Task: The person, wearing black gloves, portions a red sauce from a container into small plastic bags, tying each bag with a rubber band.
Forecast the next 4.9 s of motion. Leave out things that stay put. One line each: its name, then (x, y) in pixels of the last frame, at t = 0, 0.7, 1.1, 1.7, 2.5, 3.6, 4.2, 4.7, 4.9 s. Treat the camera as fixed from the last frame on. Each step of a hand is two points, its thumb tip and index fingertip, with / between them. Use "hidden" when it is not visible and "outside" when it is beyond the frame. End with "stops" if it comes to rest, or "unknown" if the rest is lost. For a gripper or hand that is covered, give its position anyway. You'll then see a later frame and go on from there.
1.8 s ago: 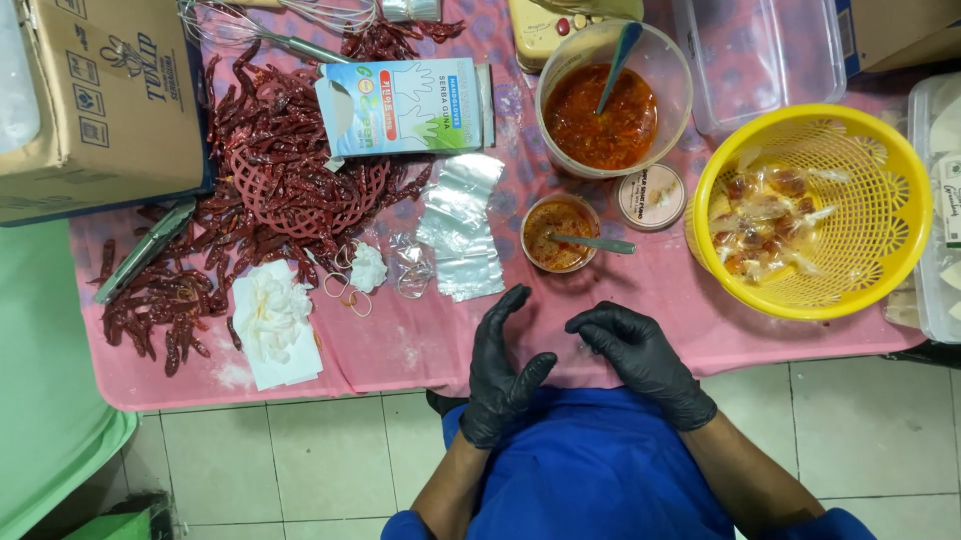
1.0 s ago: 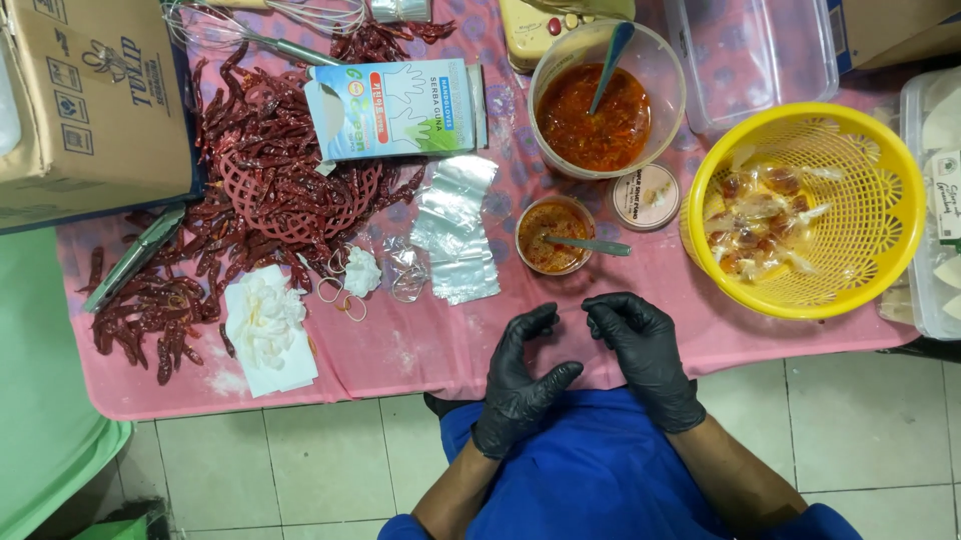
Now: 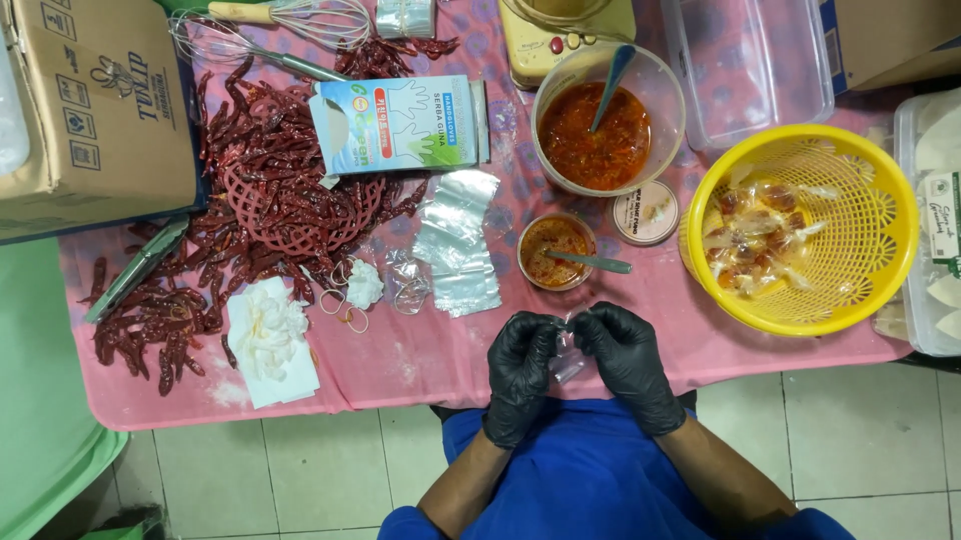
small clear plastic bag: (566, 351) (551, 329) (559, 347) (567, 310) (559, 313) (554, 322) (556, 334) (567, 334) (567, 338)
left hand: (552, 319)/(554, 329) (546, 322)/(542, 301) (552, 342)/(557, 334) (558, 355)/(519, 328) (556, 349)/(558, 343) (547, 319)/(545, 311) (546, 332)/(527, 308) (557, 353)/(547, 338) (571, 344)/(565, 330)
right hand: (576, 314)/(573, 329) (557, 327)/(555, 325) (561, 346)/(563, 340) (569, 347)/(564, 341) (566, 343)/(566, 338) (562, 327)/(564, 321) (570, 332)/(561, 339) (581, 330)/(592, 313) (583, 332)/(584, 320)

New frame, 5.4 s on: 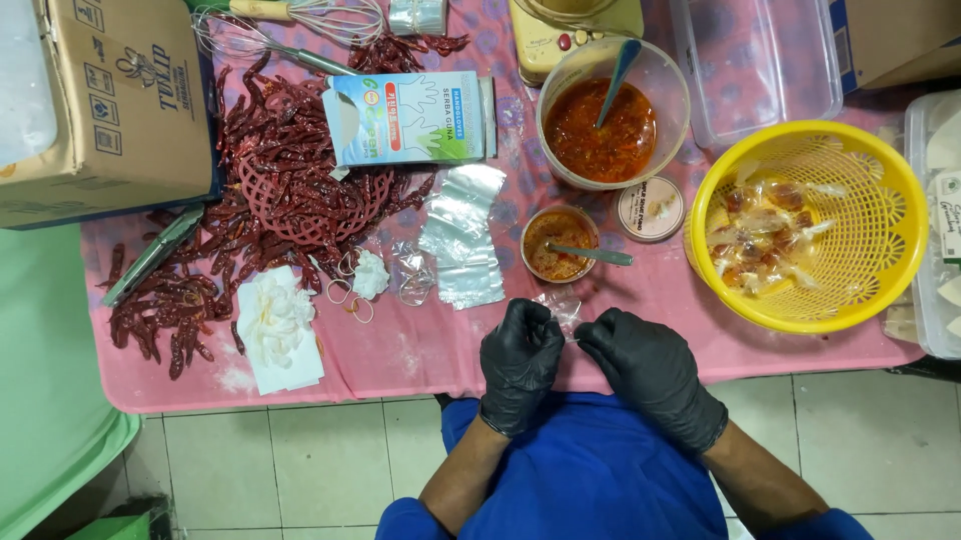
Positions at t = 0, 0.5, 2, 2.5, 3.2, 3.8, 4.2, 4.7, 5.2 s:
small clear plastic bag: (563, 315) (560, 327) (528, 335) (516, 322) (503, 294) (507, 283) stops
long metal spoon: (586, 253) (586, 253) (586, 253) (589, 252) (603, 258) (630, 277) (586, 310) (629, 291) (583, 261)
left hand: (554, 324)/(547, 320) (564, 325)/(558, 305) (568, 334)/(544, 308) (561, 312)/(526, 294) (543, 278)/(512, 271) (530, 267)/(512, 271) (533, 280)/(505, 264) (531, 275)/(508, 259) (534, 264)/(511, 247)
right hand: (590, 337)/(583, 325) (585, 340)/(582, 333) (603, 276)/(630, 242) (613, 261)/(605, 249) (659, 255)/(645, 247) (699, 273)/(685, 261) (626, 328)/(615, 311) (689, 311)/(669, 305) (608, 260)/(595, 257)

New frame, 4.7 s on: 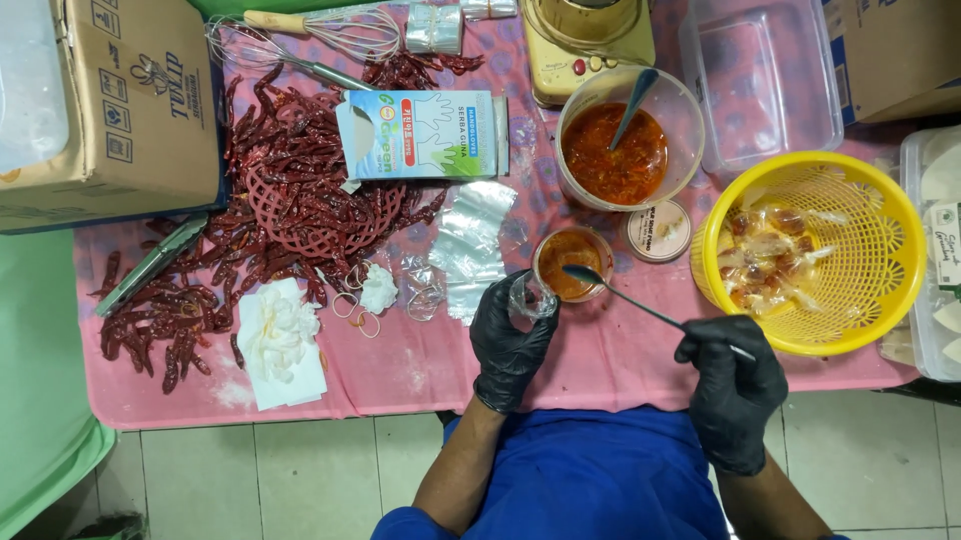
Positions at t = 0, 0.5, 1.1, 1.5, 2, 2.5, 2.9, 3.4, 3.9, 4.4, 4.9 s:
small clear plastic bag: (530, 300) (530, 300) (524, 302) (522, 304) (524, 302) (536, 308) (527, 304) (525, 313) (558, 331) (579, 336) (582, 336)
long metal spoon: (653, 312) (603, 281) (617, 279) (641, 280) (659, 293) (608, 336) (635, 329) (602, 279) stops
left hand: (550, 293)/(529, 277) (556, 283)/(534, 266) (556, 285)/(530, 261) (556, 287)/(527, 277) (546, 284)/(528, 280) (559, 305)/(534, 283) (549, 300)/(529, 283) (563, 309)/(527, 298) (586, 328)/(556, 316) (578, 339)/(564, 326) (571, 335)/(560, 331)
right hand: (715, 334)/(694, 327) (629, 281)/(616, 277) (673, 276)/(659, 267) (698, 278)/(682, 268) (721, 292)/(706, 280) (644, 349)/(629, 332) (700, 344)/(685, 342) (645, 284)/(661, 250) (563, 336)/(563, 301) (559, 347)/(563, 313) (577, 348)/(575, 304)

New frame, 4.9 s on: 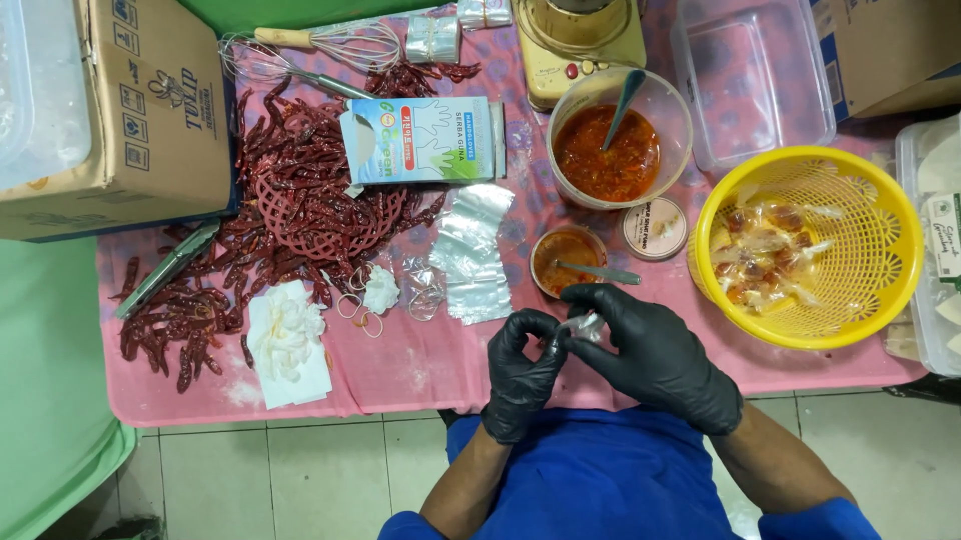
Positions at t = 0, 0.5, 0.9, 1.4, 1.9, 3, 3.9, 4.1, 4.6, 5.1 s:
small clear plastic bag: (578, 330) (583, 322) (582, 322) (568, 320) (560, 326) (593, 375) (582, 334) (579, 325) (580, 344) (581, 361)
left hand: (569, 330)/(558, 327) (577, 334)/(571, 331) (575, 339)/(571, 335) (588, 336)/(580, 325) (588, 337)/(580, 331) (603, 385)/(613, 371) (586, 329)/(585, 312) (600, 338)/(601, 327) (581, 345)/(587, 345) (587, 355)/(577, 347)
right hand: (572, 340)/(569, 297) (629, 296)/(621, 278) (608, 295)/(612, 284) (588, 309)/(587, 303) (570, 385)/(553, 288) (590, 391)/(581, 378) (572, 317)/(566, 324) (587, 305)/(583, 307) (561, 334)/(581, 320) (582, 376)/(589, 384)

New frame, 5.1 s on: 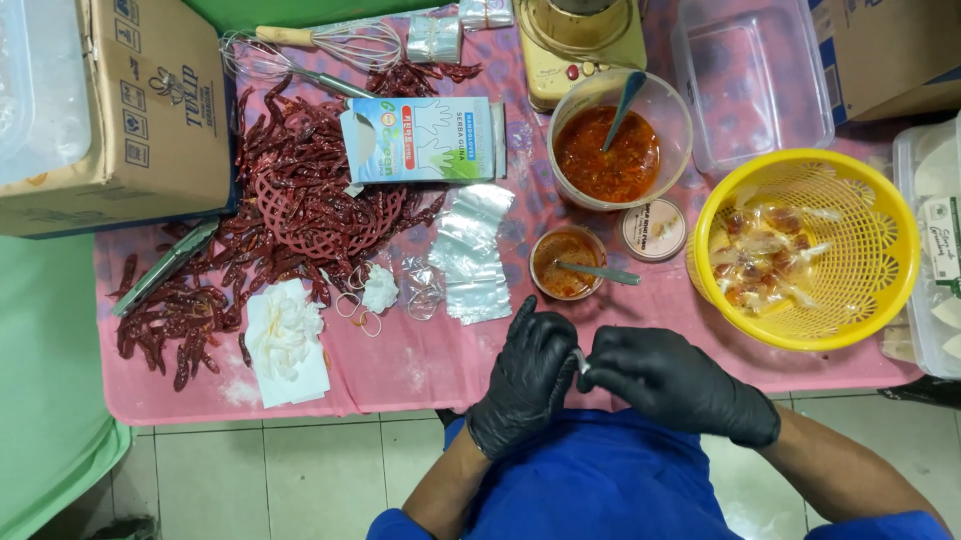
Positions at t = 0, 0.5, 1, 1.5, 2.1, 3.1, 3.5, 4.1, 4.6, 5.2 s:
small clear plastic bag: (580, 361) (576, 326) (580, 346) (573, 338) (582, 344) (560, 295) (561, 309) (573, 320) (574, 339) (573, 341)
left hand: (586, 355)/(575, 348) (588, 346)/(578, 344) (580, 344)/(562, 342) (572, 341)/(559, 343) (572, 352)/(577, 347) (562, 285)/(550, 296) (566, 319)/(559, 320) (579, 334)/(568, 325) (578, 337)/(570, 333) (570, 337)/(569, 331)
right hand: (581, 376)/(588, 384) (585, 329)/(590, 320) (591, 341)/(610, 385) (589, 337)/(591, 326) (608, 328)/(601, 330) (569, 318)/(569, 310) (580, 336)/(567, 328) (578, 325)/(581, 327) (586, 325)/(578, 313) (570, 338)/(573, 335)

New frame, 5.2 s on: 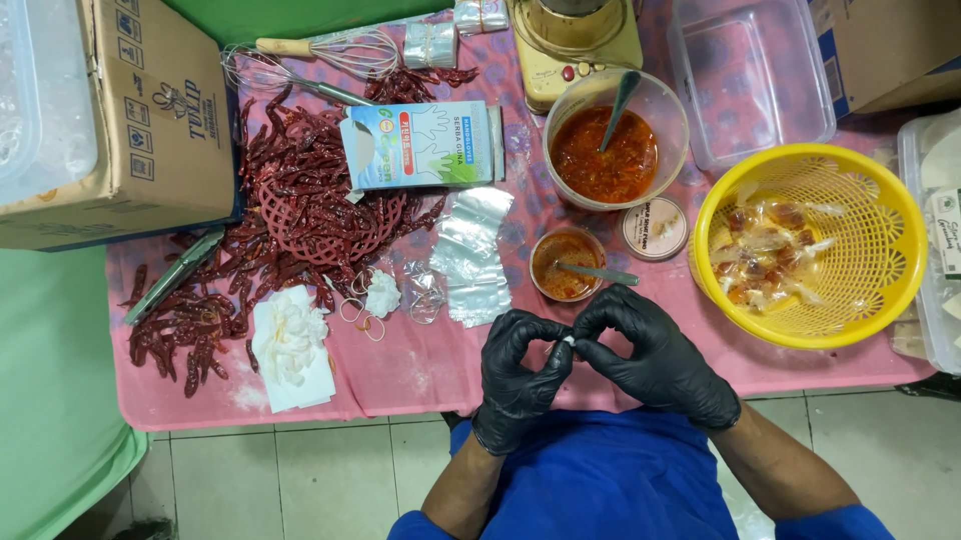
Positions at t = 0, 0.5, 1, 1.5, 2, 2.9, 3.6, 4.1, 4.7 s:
small clear plastic bag: (571, 342) (574, 344) (574, 350) (578, 367) (577, 359) (579, 343) (566, 322) (579, 325) (579, 319)
right hand: (568, 339)/(570, 336) (573, 339)/(582, 342) (574, 341)/(582, 348) (578, 344)/(576, 339) (579, 345)/(596, 345) (562, 358)/(569, 317) (573, 329)/(564, 305) (610, 312)/(578, 303) (587, 324)/(582, 311)

